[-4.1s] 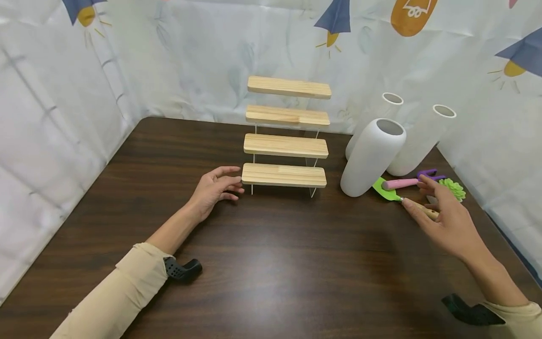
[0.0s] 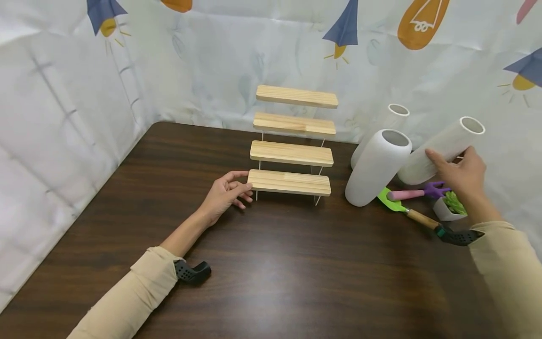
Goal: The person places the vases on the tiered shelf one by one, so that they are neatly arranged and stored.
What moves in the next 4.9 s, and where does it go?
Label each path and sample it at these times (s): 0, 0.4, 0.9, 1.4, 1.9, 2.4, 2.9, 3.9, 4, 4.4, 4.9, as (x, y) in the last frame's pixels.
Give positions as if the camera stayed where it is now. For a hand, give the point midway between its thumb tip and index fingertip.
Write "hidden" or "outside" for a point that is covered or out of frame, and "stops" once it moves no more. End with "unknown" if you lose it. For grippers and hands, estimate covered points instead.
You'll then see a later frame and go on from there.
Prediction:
white textured vase: (441, 152) (461, 155) (458, 179) (453, 190) (442, 204) (423, 208) (403, 205) (375, 203) (373, 203) (365, 203) (356, 200)
right hand: (434, 152) (454, 159) (451, 182) (444, 198) (431, 214) (413, 215) (393, 214) (367, 208) (365, 207) (356, 207) (347, 204)

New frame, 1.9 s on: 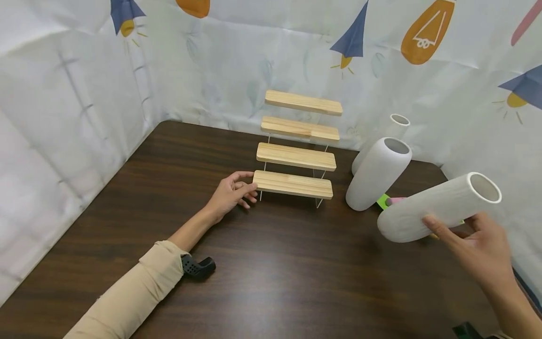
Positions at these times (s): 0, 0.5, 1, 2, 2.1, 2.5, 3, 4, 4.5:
white textured vase: (439, 208) (421, 211) (403, 208) (377, 205) (375, 205) (367, 204) (359, 201) (338, 191) (333, 188)
right hand: (428, 218) (412, 218) (393, 216) (369, 210) (367, 209) (358, 209) (350, 206) (329, 194) (325, 190)

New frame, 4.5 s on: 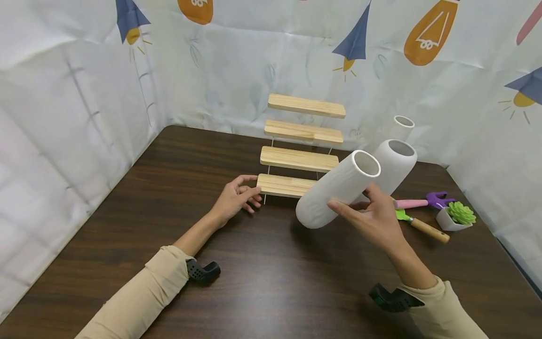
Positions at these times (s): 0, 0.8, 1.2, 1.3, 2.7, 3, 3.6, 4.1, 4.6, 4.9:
white textured vase: (337, 190) (333, 188) (333, 185) (332, 185) (305, 160) (297, 155) (288, 151) stops
right hand: (329, 192) (324, 191) (324, 188) (323, 187) (294, 161) (285, 156) (276, 149) (272, 147) (274, 155) (283, 170)

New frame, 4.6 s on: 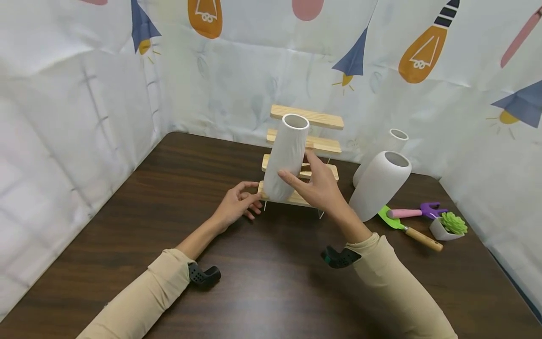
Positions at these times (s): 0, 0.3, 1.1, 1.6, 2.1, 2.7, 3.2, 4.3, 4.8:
right hand: (278, 161) (285, 176) (304, 229) (325, 232) (343, 225) (354, 214) (360, 211) (370, 216) (374, 217)

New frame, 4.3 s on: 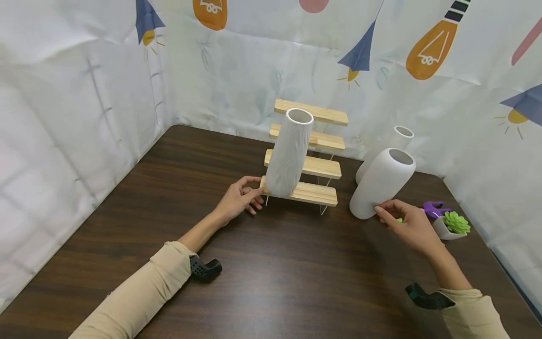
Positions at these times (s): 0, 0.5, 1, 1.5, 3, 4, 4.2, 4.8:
smooth white rounded vase: (382, 184) (382, 184) (382, 184) (382, 184) (382, 184) (378, 181) (376, 180) (369, 179)
right hand: (372, 214) (376, 215) (373, 218) (374, 214) (376, 210) (372, 203) (371, 202) (366, 198)

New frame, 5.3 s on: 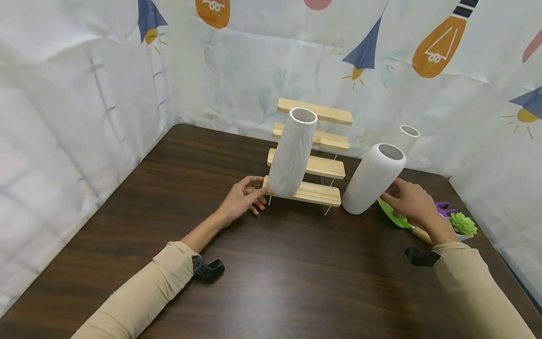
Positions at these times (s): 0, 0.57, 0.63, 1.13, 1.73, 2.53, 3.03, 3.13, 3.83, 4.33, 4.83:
white textured vase: (395, 141) (395, 141) (395, 141) (397, 141) (401, 145) (411, 162) (420, 168) (424, 167) (441, 169) (446, 179) (443, 188)
right hand: (375, 192) (397, 161) (398, 159) (398, 147) (394, 149) (410, 155) (429, 157) (433, 156) (453, 158) (457, 169) (452, 180)

